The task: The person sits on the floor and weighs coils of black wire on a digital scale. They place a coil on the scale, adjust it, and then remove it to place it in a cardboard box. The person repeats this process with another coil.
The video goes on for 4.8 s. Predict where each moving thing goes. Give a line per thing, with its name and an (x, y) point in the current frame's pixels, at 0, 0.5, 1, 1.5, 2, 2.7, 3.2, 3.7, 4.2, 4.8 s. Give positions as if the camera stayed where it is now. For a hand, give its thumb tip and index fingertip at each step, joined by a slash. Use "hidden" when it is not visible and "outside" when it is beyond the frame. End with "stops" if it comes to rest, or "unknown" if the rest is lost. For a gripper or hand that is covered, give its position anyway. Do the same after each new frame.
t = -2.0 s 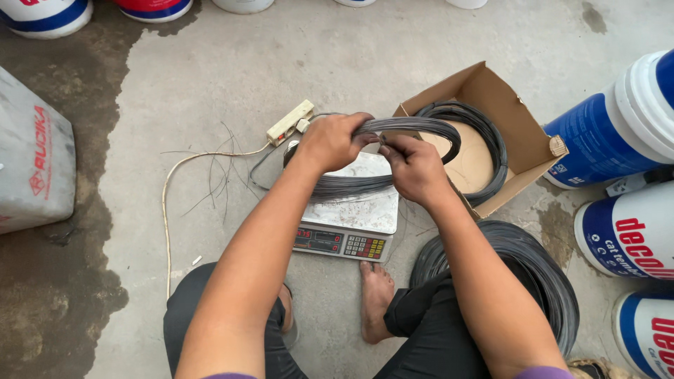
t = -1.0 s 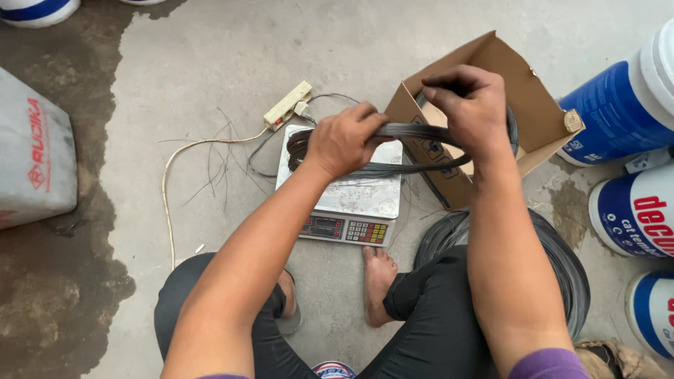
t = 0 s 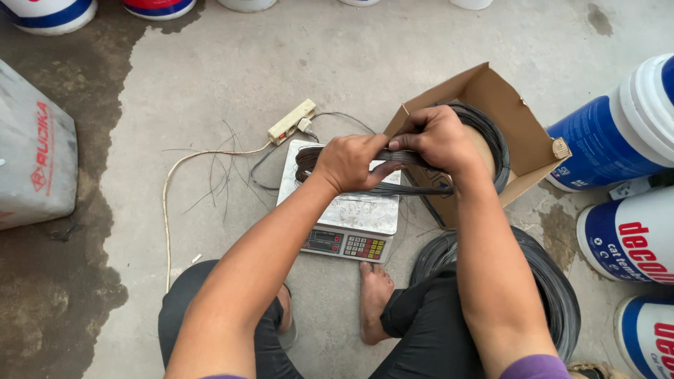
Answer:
small coil of black wire: (377, 172) (380, 161) (377, 166) (377, 168) (384, 159) (390, 164) (392, 172) (391, 168) (392, 169) (381, 168)
left hand: (399, 165)/(385, 145) (390, 142)/(377, 132) (382, 139)/(387, 130) (393, 157)/(393, 128) (386, 141)/(390, 118) (391, 153)/(396, 130) (394, 169)/(387, 132) (389, 159)/(389, 135) (376, 156)/(379, 133) (364, 132)/(361, 133)
right hand: (390, 145)/(394, 140) (387, 169)/(391, 150) (393, 144)/(396, 145) (389, 135)/(393, 104) (388, 185)/(387, 168) (394, 151)/(402, 158) (385, 150)/(395, 127) (398, 153)/(401, 129) (385, 153)/(385, 145) (368, 157)/(374, 145)

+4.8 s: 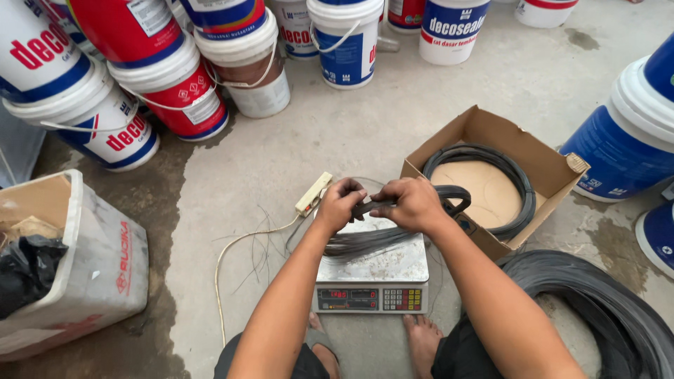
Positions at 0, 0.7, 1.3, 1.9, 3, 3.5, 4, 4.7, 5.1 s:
small coil of black wire: (388, 219) (401, 214) (370, 202) (363, 217) (356, 220) (352, 215) (351, 211) (356, 210) (359, 209)
left hand: (366, 192)/(365, 193) (351, 214)/(342, 209) (308, 173)/(299, 184) (352, 195)/(338, 201) (367, 218)/(356, 206) (321, 195)/(315, 171) (340, 188)/(336, 185) (338, 184)/(331, 186) (341, 193)/(335, 196)
right hand: (372, 212)/(375, 201) (405, 204)/(403, 191) (433, 174)/(442, 168) (405, 201)/(410, 159) (387, 206)/(392, 190) (376, 201)/(387, 194) (372, 197)/(388, 191) (373, 199)/(389, 192) (375, 194)/(392, 195)

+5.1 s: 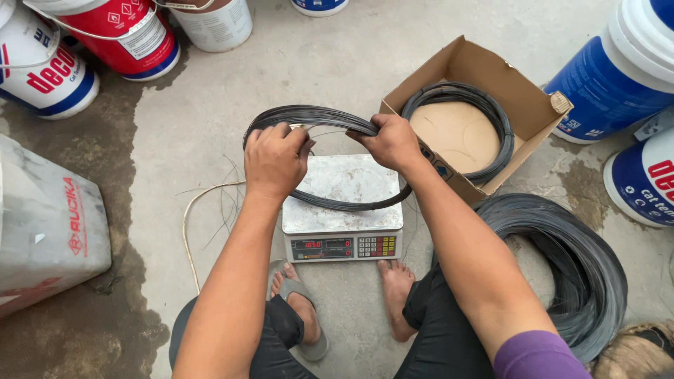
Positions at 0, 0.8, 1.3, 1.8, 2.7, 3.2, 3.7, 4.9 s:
small coil of black wire: (330, 157) (322, 167) (326, 164) (327, 175) (327, 165) stops
left hand: (309, 140)/(301, 143) (329, 146)/(320, 121) (316, 168)/(306, 148) (319, 163)/(312, 152) (322, 162)/(317, 139) (322, 156)/(320, 139) (322, 155)/(319, 137) (320, 156)/(315, 146)
right hand: (348, 139)/(367, 141) (333, 161)/(332, 130) (346, 158)/(341, 142) (348, 165)/(349, 154) (308, 170)/(314, 160) (304, 165)/(312, 160) (306, 168)/(317, 165) (280, 189)/(278, 184)

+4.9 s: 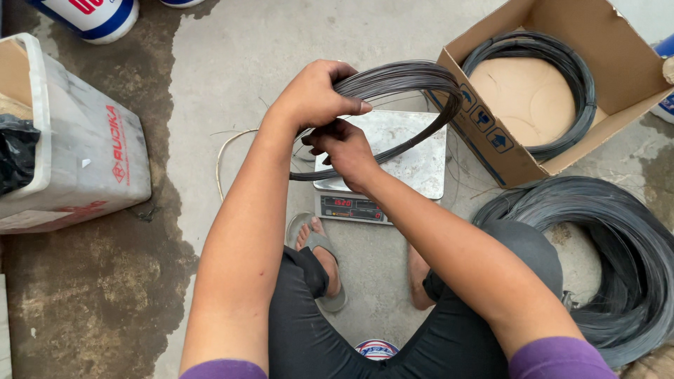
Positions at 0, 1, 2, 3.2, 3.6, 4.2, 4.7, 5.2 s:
small coil of black wire: (369, 120) (365, 120) (356, 132) (364, 137) (366, 133) (360, 131) stops
left hand: (366, 108)/(360, 96) (375, 101)/(361, 95) (388, 88)/(398, 78) (393, 85)/(395, 89) (400, 114)/(386, 96) (376, 88)/(376, 81) (382, 85)/(390, 83) (360, 108)/(373, 105)
right hand: (315, 141)/(313, 136) (329, 152)/(329, 141) (349, 148)/(345, 140) (413, 105)/(416, 96) (430, 91)/(430, 86) (424, 83)/(424, 80) (419, 78)/(418, 80) (403, 121)/(392, 83)

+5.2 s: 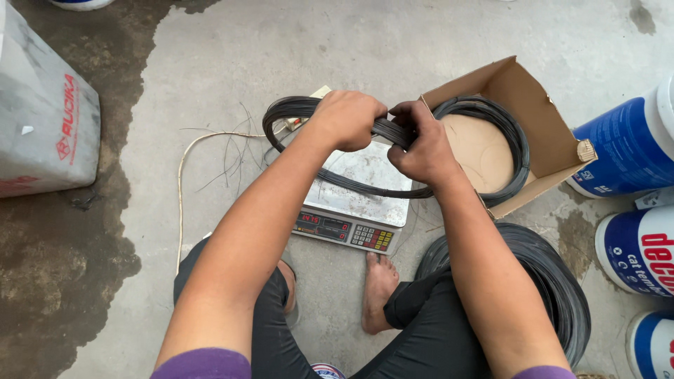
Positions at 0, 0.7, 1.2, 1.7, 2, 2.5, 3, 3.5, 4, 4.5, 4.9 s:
left hand: (358, 129)/(370, 129) (403, 139)/(404, 129) (396, 132)/(383, 132) (386, 119)/(382, 116) (386, 119)/(377, 108) (387, 131)/(392, 119) (375, 126)/(385, 120) (384, 130)/(385, 122) (396, 143)/(398, 124) (393, 137)/(396, 117) (388, 131)/(386, 111)
right hand: (396, 147)/(392, 112) (399, 143)/(402, 115) (385, 139)/(399, 120) (378, 134)/(405, 122) (378, 125)/(386, 105) (381, 139)/(390, 113) (374, 134)/(390, 101) (380, 123)/(382, 116) (392, 116)/(402, 115) (400, 148)/(391, 119) (377, 144)/(388, 109)

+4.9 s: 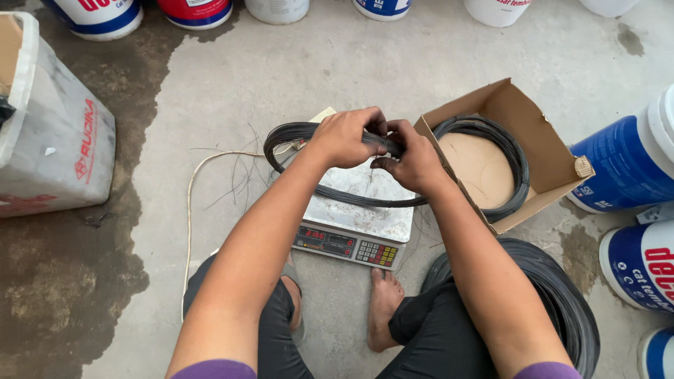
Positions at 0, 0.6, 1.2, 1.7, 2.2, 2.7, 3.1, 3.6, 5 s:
left hand: (384, 150)/(382, 132) (383, 164)/(385, 134) (398, 149)/(399, 133) (384, 155)/(389, 139) (368, 147)/(386, 124) (379, 149)/(389, 134) (380, 148)/(387, 131) (394, 152)/(396, 132) (327, 132)/(321, 119)
right hand: (374, 163)/(384, 130) (380, 145)/(393, 143) (389, 148)/(413, 104) (389, 156)/(388, 126) (375, 151)/(381, 130) (378, 157)/(383, 139) (383, 144)/(386, 137) (394, 134)/(402, 123) (420, 183)/(423, 160)

